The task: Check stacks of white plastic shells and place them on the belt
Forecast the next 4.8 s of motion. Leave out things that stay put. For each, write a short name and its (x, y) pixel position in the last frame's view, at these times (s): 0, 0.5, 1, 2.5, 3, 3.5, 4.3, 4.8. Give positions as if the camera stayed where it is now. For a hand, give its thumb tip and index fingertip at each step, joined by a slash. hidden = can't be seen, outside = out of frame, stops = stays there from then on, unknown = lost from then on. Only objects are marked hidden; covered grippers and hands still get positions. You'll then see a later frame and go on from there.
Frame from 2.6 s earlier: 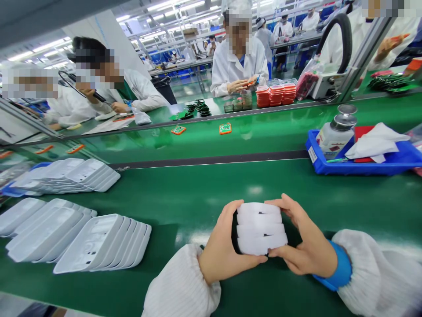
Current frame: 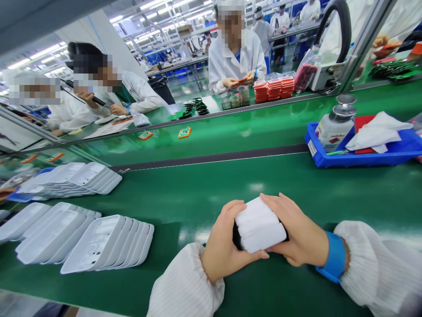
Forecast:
stack of white plastic shells: (259, 225) (259, 224) (261, 228) (258, 221) (266, 227) (265, 228) (274, 230) (293, 192)
left hand: (269, 260)/(248, 208) (268, 258)/(247, 201) (269, 264)/(237, 196) (251, 267)/(237, 197) (252, 209)/(256, 199) (246, 204)/(268, 204) (252, 207)/(274, 204) (246, 204)/(276, 207)
right hand: (269, 241)/(260, 197) (269, 243)/(262, 197) (273, 247)/(266, 194) (283, 236)/(256, 197) (286, 213)/(271, 190) (306, 199)/(285, 178) (279, 264)/(272, 199) (296, 207)/(291, 176)

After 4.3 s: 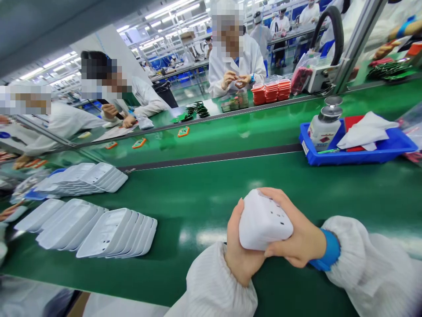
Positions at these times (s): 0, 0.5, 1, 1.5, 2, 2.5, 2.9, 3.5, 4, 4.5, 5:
stack of white plastic shells: (264, 220) (282, 187) (259, 224) (261, 237) (256, 245) (262, 250) (261, 248) (263, 256) (254, 245) (242, 244) (252, 245)
left hand: (245, 201)/(265, 198) (240, 198)/(269, 202) (250, 216)/(246, 195) (276, 254)/(229, 214) (270, 259)/(224, 224) (273, 261)/(239, 233) (272, 258)/(240, 229) (275, 266)/(244, 232) (268, 256)/(225, 220) (259, 253)/(211, 219) (266, 263)/(225, 219)
right hand: (267, 249)/(262, 192) (282, 199)/(281, 172) (267, 243)/(261, 189) (271, 239)/(256, 196) (271, 246)/(261, 206) (275, 253)/(257, 233) (275, 251)/(258, 243) (276, 253)/(264, 229) (275, 252)/(253, 245) (266, 263)/(263, 230) (271, 263)/(251, 258)

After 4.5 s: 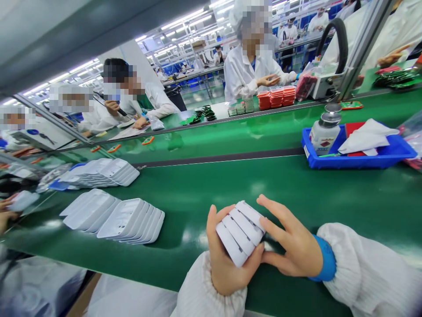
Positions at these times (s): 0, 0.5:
stack of white plastic shells: (241, 232) (250, 235)
left hand: (257, 243)/(215, 208) (263, 254)/(227, 211)
right hand: (262, 251)/(260, 219) (267, 252)/(248, 245)

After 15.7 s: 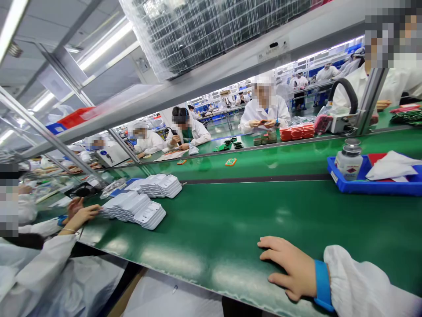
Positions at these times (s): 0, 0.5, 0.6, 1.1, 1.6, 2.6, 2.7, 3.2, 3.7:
stack of white plastic shells: hidden hidden hidden (284, 221) (290, 222) (293, 220) (293, 220) (296, 222) (299, 221)
right hand: (276, 278)/(262, 260) (290, 282)/(266, 254) (296, 274)/(273, 246) (304, 251)/(300, 199) (309, 249)/(301, 199) (318, 242)/(299, 199) (319, 244)/(299, 199) (316, 241)/(299, 197) (308, 210)/(299, 202)

